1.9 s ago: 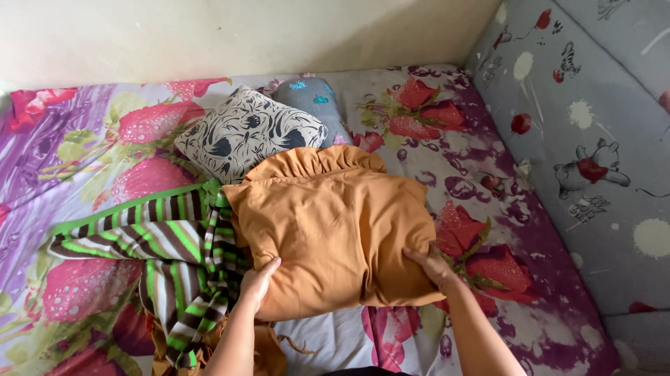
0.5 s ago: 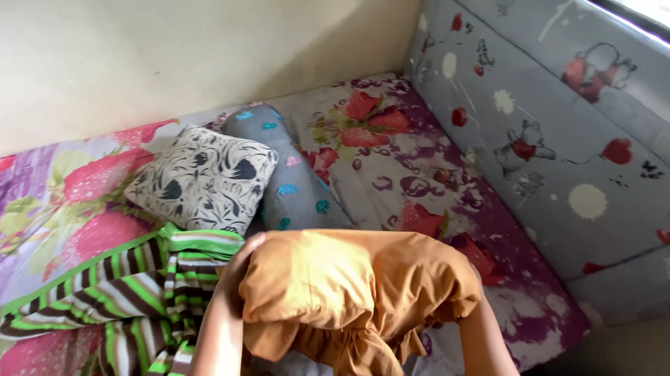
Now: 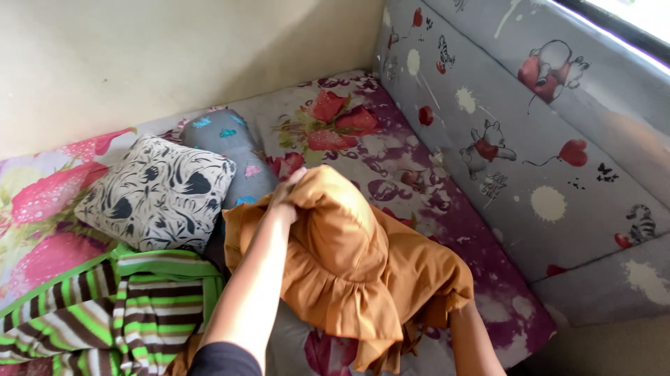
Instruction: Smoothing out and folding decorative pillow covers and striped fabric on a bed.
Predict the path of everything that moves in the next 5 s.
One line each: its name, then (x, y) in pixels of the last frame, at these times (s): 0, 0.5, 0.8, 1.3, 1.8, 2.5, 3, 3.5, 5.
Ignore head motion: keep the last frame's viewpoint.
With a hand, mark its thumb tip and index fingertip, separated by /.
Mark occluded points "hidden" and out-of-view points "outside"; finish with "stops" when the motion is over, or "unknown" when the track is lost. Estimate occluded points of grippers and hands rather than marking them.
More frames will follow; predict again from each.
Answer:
orange ruffled embroidered pillow: (345, 261) (352, 226) (353, 219) (357, 232) (374, 224) (395, 200) (417, 214) (417, 202) (413, 212)
left hand: (301, 169)/(312, 173) (348, 222)/(321, 200) (348, 243)/(326, 218) (332, 242)/(287, 251) (334, 208)/(319, 210) (374, 238)/(350, 236) (404, 261)/(383, 254) (406, 227)/(386, 202) (410, 299)/(414, 269)
right hand: (430, 232)/(418, 226) (436, 235)/(441, 222) (348, 248)/(340, 226) (389, 207)/(403, 190) (419, 207)/(414, 209) (446, 213)/(463, 210) (477, 214)/(487, 208) (378, 197)/(379, 178) (420, 241)/(434, 220)

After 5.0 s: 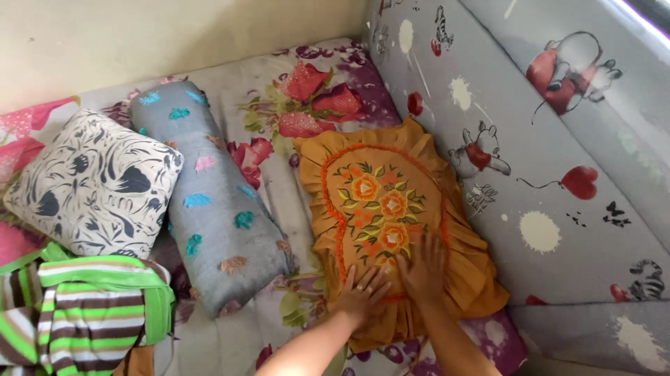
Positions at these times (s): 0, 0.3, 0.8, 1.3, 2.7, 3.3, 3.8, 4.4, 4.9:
orange ruffled embroidered pillow: (393, 225) (406, 216) stops
green, brown and white striped cloth: (84, 313) (84, 313) (84, 313) (105, 306) (106, 317) (92, 326) (88, 333) (95, 327) (68, 343)
left hand: (382, 314)/(390, 281) (350, 337)/(376, 302) (307, 331)/(291, 296) (164, 372)/(133, 345) (165, 362)/(181, 344) (183, 360)/(188, 347) (102, 354)/(101, 346) outside outside/(46, 344)
right hand: (398, 254)/(416, 230) (408, 263)/(434, 245) (367, 297)/(395, 273) (251, 345)/(262, 312) (147, 353)/(165, 314) (191, 335)/(196, 334) (191, 310)/(192, 310) (217, 290)/(214, 288) (104, 359)/(136, 306)

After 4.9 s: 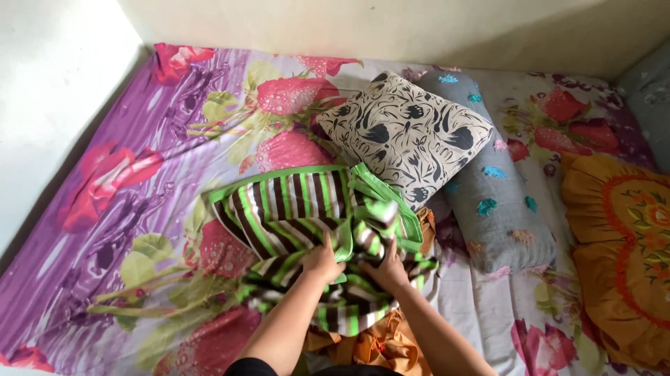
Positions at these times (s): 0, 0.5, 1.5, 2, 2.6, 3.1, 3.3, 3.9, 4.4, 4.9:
green, brown and white striped cloth: (319, 238) (330, 223) (308, 206) (266, 177) (265, 203) stops
orange drawstring bolster cover: (393, 329) (393, 329) (393, 329) (393, 329) (391, 245) (401, 247) (414, 244) (527, 251) (540, 278) (526, 269)
left hand: (343, 265)/(326, 232) (271, 190)/(274, 190) (305, 227)/(334, 247) (240, 169)/(231, 163) (314, 236)/(277, 241) (371, 280)/(331, 253) (388, 273)/(349, 243) (421, 242)/(425, 222) (438, 205)/(460, 200) (474, 239)/(473, 203)
right hand: (364, 262)/(397, 231) (424, 190)/(419, 191) (333, 245)/(325, 250) (351, 301)/(362, 256) (363, 288)/(360, 275) (389, 242)/(378, 240) (400, 232)/(400, 228) (568, 195)/(565, 180) (489, 248)/(487, 209) (495, 243)/(483, 226)

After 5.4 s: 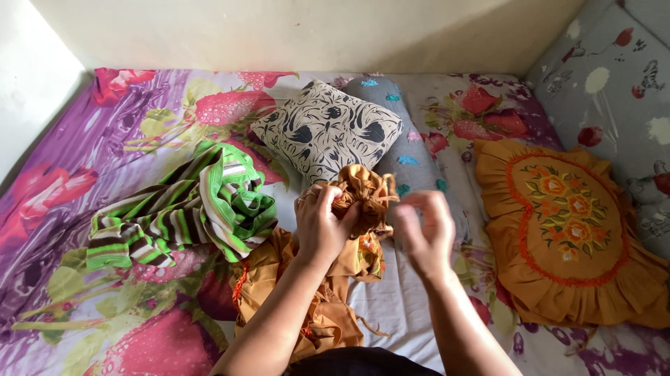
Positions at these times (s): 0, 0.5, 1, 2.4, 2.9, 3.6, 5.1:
orange drawstring bolster cover: (358, 219) (359, 245) (360, 244) (361, 243) (360, 245) (360, 250) (361, 255)
left hand: (356, 204)/(340, 195) (362, 216)/(362, 195) (363, 214)/(367, 200) (369, 213)/(369, 205) (369, 215)/(366, 210) (367, 218)/(368, 211) (378, 219)/(375, 215)
right hand: (404, 205)/(410, 196) (382, 211)/(378, 204) (387, 215)/(384, 204) (380, 218)/(391, 189) (379, 213)/(381, 206) (381, 212)/(377, 205) (390, 211)/(386, 211)

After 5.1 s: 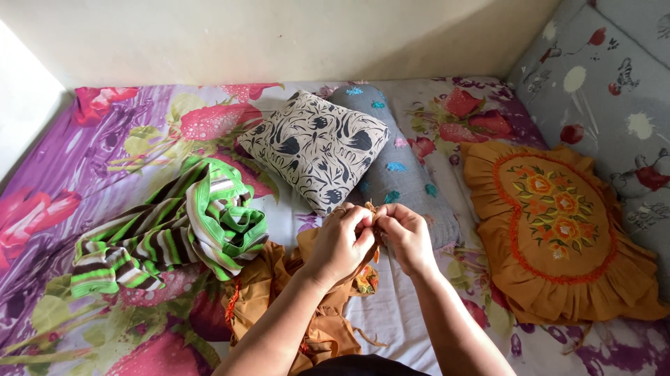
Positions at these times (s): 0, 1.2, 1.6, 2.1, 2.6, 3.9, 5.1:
orange drawstring bolster cover: (352, 266) (353, 265) (352, 259) (355, 256) (353, 258) (338, 254) (349, 257)
left hand: (368, 227)/(365, 223) (370, 221)/(367, 217) (360, 217)/(363, 220) (337, 208)/(346, 213) (352, 217)/(360, 210) (334, 203)/(326, 195) (359, 228)/(344, 197)
right hand: (380, 218)/(376, 218) (383, 217)/(383, 219) (389, 209)/(384, 217) (397, 202)/(388, 210) (396, 211)/(390, 208) (438, 203)/(443, 187) (391, 216)/(396, 190)

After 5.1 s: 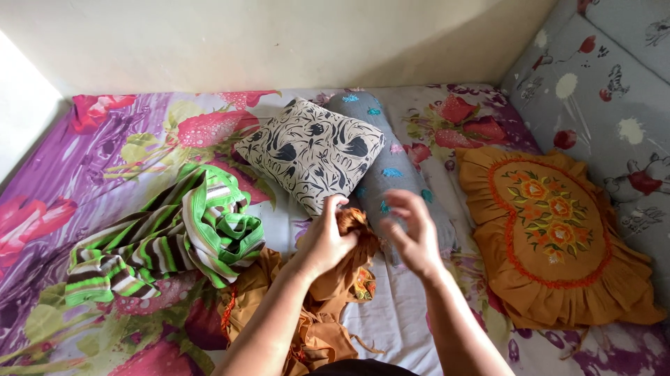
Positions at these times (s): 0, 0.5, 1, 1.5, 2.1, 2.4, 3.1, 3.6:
orange drawstring bolster cover: (348, 261) (348, 266) (352, 254) (345, 275) (357, 264) (357, 259) (349, 261) (346, 254)
left hand: (357, 232)/(342, 201) (345, 237)/(348, 216) (332, 222)/(333, 209) (348, 229)/(348, 210) (352, 231)/(355, 213) (348, 220)/(352, 210) (346, 218)/(347, 210) (323, 215)/(326, 203)
right hand: (389, 219)/(393, 193) (366, 221)/(367, 214) (411, 198)/(408, 197) (362, 244)/(352, 218) (380, 217)/(382, 210) (400, 206)/(404, 200) (373, 221)/(372, 205) (411, 205)/(408, 194)

